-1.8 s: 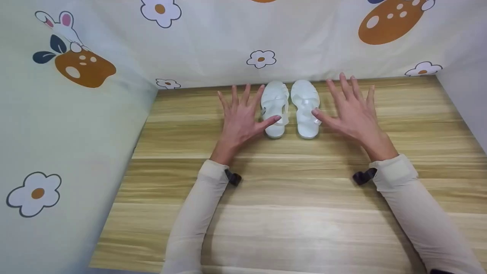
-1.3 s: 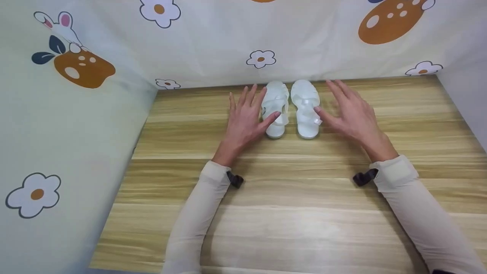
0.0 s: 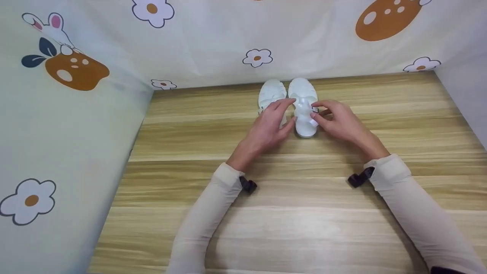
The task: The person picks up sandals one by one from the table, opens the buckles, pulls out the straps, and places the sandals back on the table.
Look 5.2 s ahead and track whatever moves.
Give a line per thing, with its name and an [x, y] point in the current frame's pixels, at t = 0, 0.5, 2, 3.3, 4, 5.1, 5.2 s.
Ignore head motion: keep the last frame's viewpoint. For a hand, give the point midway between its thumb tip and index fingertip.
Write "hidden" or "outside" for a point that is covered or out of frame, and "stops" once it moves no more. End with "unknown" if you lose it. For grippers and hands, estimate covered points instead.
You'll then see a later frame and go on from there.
white sandal with buckle: [304, 107] [304, 107] [306, 109] [312, 130] [305, 141] [305, 147] [307, 149]
left hand: [293, 111] [299, 107] [301, 107] [308, 133] [300, 144] [315, 157] [317, 161]
right hand: [308, 113] [309, 114] [312, 116] [326, 136] [316, 152] [318, 163] [317, 166]

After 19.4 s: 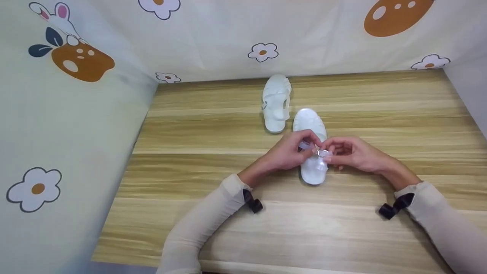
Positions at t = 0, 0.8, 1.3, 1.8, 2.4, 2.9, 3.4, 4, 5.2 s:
left hand: [314, 151] [311, 151] [313, 153] [315, 155] [313, 153] [311, 153] [310, 150] [310, 146] [304, 144]

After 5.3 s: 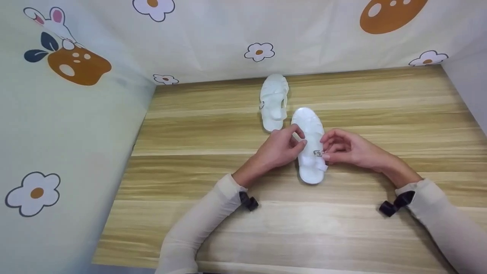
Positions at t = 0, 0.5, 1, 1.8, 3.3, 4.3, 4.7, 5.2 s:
white sandal with buckle: [309, 145] [309, 145] [310, 132] [312, 112] [305, 100] stops
left hand: [301, 143] [305, 143] [309, 137] [311, 124] [306, 107] [303, 100] [278, 92] [261, 100]
right hand: [321, 153] [316, 153] [316, 143] [318, 126] [313, 108] [319, 101] [301, 107] [283, 115]

